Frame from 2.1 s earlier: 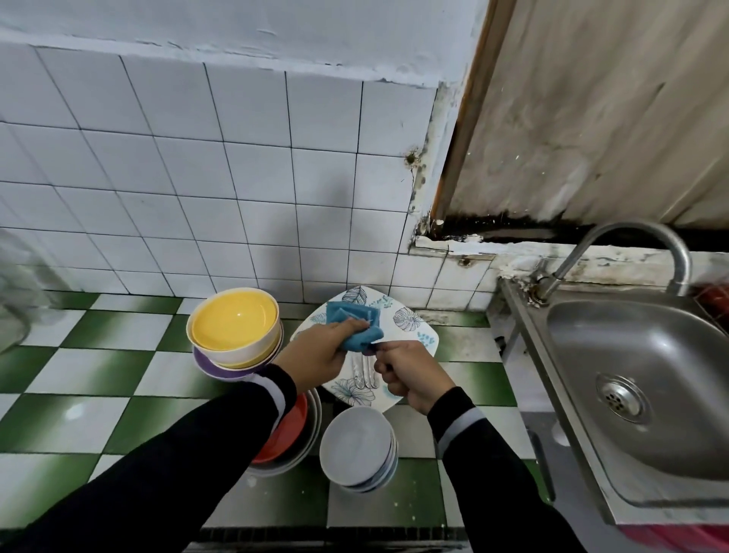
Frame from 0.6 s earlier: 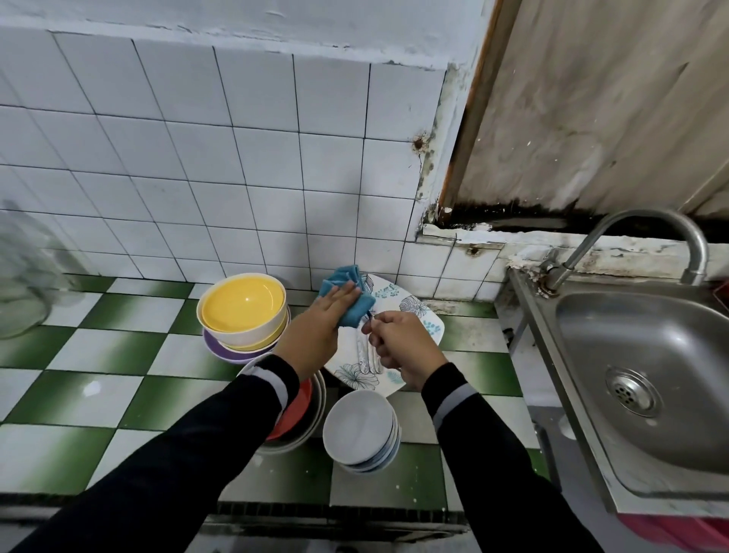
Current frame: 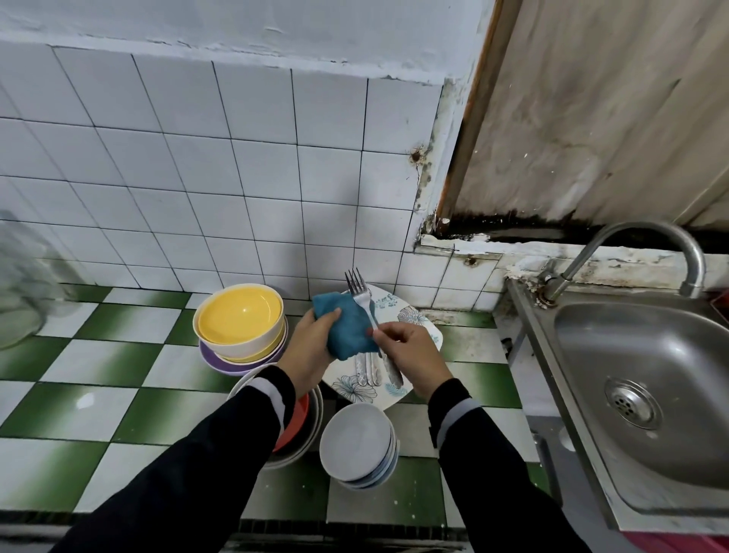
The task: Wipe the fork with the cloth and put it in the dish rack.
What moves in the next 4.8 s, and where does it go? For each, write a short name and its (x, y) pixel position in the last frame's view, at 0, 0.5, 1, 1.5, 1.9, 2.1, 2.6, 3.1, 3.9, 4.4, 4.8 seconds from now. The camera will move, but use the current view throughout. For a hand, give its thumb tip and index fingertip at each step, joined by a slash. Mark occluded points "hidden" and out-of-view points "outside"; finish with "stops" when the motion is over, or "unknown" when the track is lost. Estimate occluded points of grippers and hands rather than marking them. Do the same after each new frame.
blue cloth: (346, 324) (358, 312) (364, 310) (360, 330) (368, 330) (363, 337) (339, 342) (340, 331) (334, 303) (343, 308) (335, 307)
metal fork: (372, 323) (358, 304) (358, 299) (373, 295) (377, 295) (388, 298) (404, 284) (432, 298) (390, 312) (372, 335) (381, 341)
left hand: (338, 309)/(342, 302) (354, 299)/(368, 303) (366, 301)/(364, 301) (371, 332)/(359, 326) (372, 328)/(368, 324) (366, 337)/(365, 332) (329, 313)/(351, 324) (332, 306)/(342, 313) (316, 284)/(330, 288) (335, 283)/(352, 287) (327, 284)/(339, 282)
right hand: (374, 332)/(369, 332) (374, 323)/(366, 310) (396, 298)/(395, 309) (378, 279)/(373, 274) (381, 279)/(376, 279) (405, 274)/(398, 272) (438, 253)/(432, 254) (437, 253)/(433, 254) (401, 324)/(384, 284) (366, 330)/(379, 317) (377, 339)/(385, 327)

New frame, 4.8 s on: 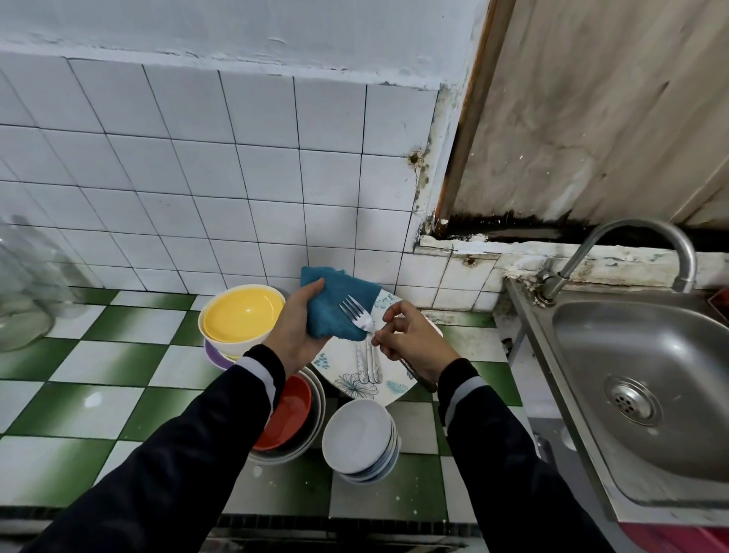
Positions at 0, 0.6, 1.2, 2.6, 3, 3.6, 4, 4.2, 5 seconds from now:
blue cloth: (337, 303) (349, 310) (331, 309) (360, 316) (356, 324) (500, 329) outside outside outside
metal fork: (382, 336) (390, 319) (411, 319) (387, 314) (421, 297) (596, 337) outside outside outside
left hand: (329, 281)/(340, 279) (336, 279)/(351, 287) (315, 284)/(326, 289) (360, 292)/(370, 302) (360, 309)/(359, 317) (497, 287)/(491, 296) outside outside outside
right hand: (378, 335)/(386, 323) (394, 327)/(391, 322) (417, 299)/(405, 299) (391, 293)/(386, 289) (431, 278)/(422, 274) (599, 310)/(590, 321) outside outside outside

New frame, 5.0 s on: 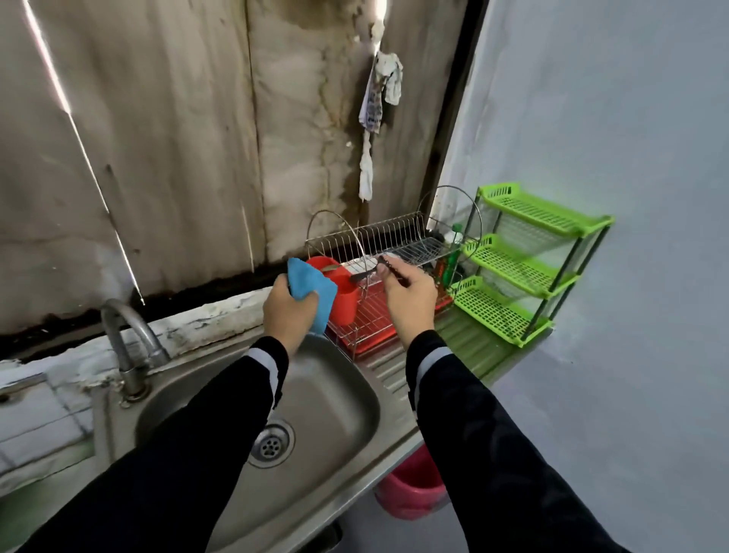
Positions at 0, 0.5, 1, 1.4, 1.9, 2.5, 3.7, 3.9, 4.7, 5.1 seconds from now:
blue cloth: (313, 292) (287, 313) (226, 398) outside outside outside outside outside outside outside
metal fork: (380, 274) (354, 286) (351, 287) (351, 287) hidden hidden hidden hidden hidden hidden
left hand: (312, 293)/(306, 282) (283, 316)/(279, 306) (230, 404)/(216, 393) outside outside outside outside outside outside outside
right hand: (382, 266)/(383, 259) (357, 293)/(353, 287) (292, 375)/(296, 367) (129, 497)/(133, 485) outside outside outside outside outside outside

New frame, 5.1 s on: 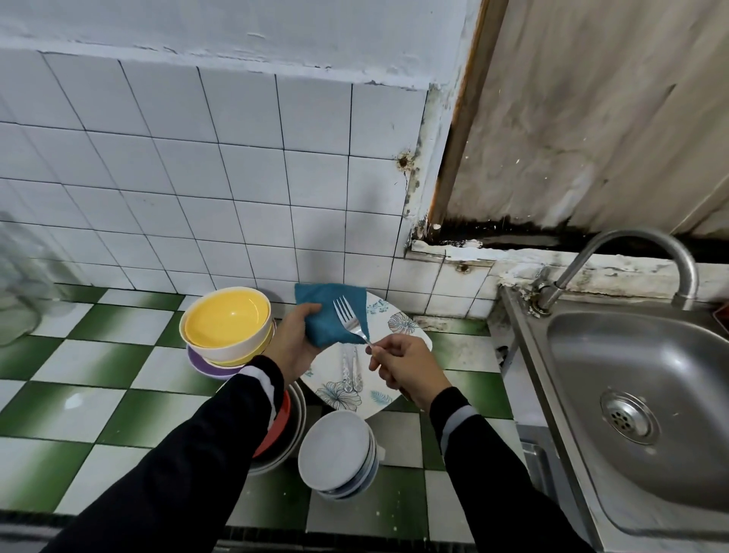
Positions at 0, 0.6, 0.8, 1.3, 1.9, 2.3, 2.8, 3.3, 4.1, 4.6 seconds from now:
blue cloth: (331, 312) (328, 309) (328, 315) (333, 307) (335, 318) (333, 309) (334, 307) (305, 297) (318, 325) (359, 326)
metal fork: (369, 342) (361, 337) (357, 335) (357, 330) (361, 319) (371, 316) (372, 316) (387, 327) (378, 341) (392, 314)
left hand: (324, 310)/(332, 304) (319, 307)/(326, 299) (319, 313)/(328, 304) (323, 305)/(333, 295) (327, 312)/(334, 303) (319, 300)/(333, 293) (321, 299)/(335, 295) (308, 296)/(305, 291) (315, 330)/(318, 324) (359, 344)/(365, 319)
right hand: (374, 350)/(370, 354) (366, 344)/(360, 350) (361, 341)/(354, 347) (357, 333)/(374, 336) (367, 323)/(373, 326) (378, 334)/(373, 313) (377, 329)/(374, 307) (381, 339)/(374, 322) (371, 352)/(364, 340) (372, 327)/(374, 325)

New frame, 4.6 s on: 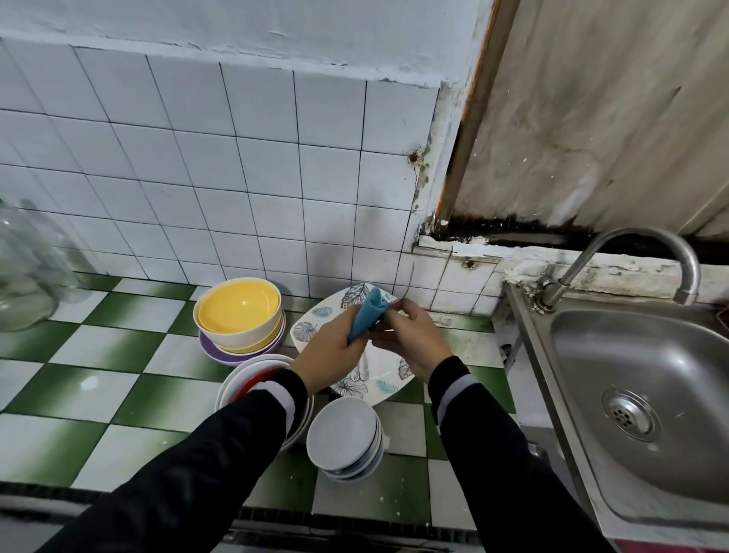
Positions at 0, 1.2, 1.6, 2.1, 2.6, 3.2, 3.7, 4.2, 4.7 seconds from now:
blue cloth: (368, 315) (358, 308) (352, 338) (357, 291) (350, 326) (347, 307) (335, 298) (343, 302) (330, 290)
metal fork: (400, 303) (375, 310) (397, 300) (393, 303) (389, 292) (393, 319) (400, 313) (379, 296) (389, 286)
left hand: (367, 331)/(373, 308) (354, 311)/(361, 307) (345, 335)/(355, 328) (354, 305)/(358, 295) (344, 325)/(347, 314) (340, 301)/(343, 292) (321, 294)/(328, 284) (330, 294)/(348, 286) (317, 286)/(325, 277)
right hand: (380, 316)/(382, 314) (368, 287)/(374, 298) (406, 268)/(403, 278) (404, 270)/(398, 285) (413, 254)/(412, 262) (378, 297)/(379, 292) (398, 308)/(397, 314) (390, 301)/(373, 278) (398, 294)/(400, 282)

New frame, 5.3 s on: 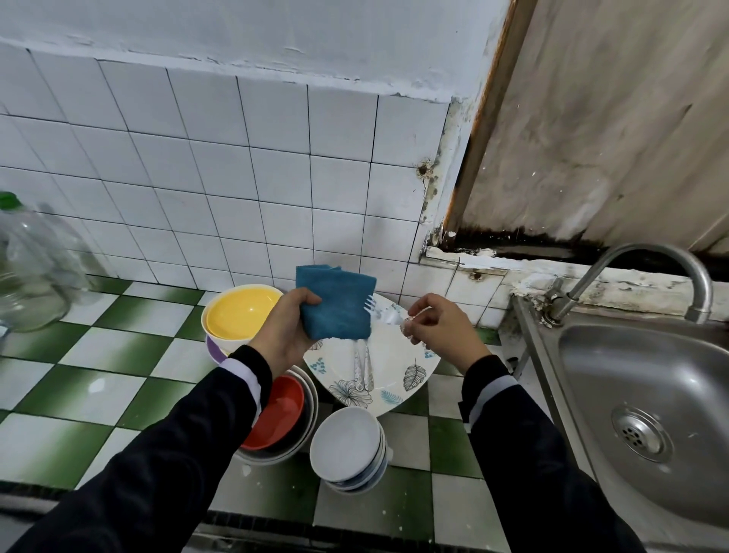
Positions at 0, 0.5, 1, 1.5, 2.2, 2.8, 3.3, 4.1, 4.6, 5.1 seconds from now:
blue cloth: (336, 302) (329, 316) (359, 313) (336, 289) (344, 330) (356, 327) (448, 329) outside outside outside
metal fork: (401, 320) (403, 324) (388, 335) (402, 337) (391, 319) (410, 329) (515, 332) outside outside outside
left hand: (319, 300)/(333, 284) (321, 311)/(326, 305) (351, 311)/(362, 304) (337, 297)/(340, 288) (332, 342)/(338, 328) (345, 319)/(351, 314) (436, 319)/(448, 308) outside outside outside
right hand: (408, 325)/(413, 318) (400, 308)/(394, 302) (379, 327)/(376, 327) (399, 336)/(393, 325) (387, 319)/(374, 306) (407, 328)/(396, 317) (503, 334)/(487, 332) outside outside outside

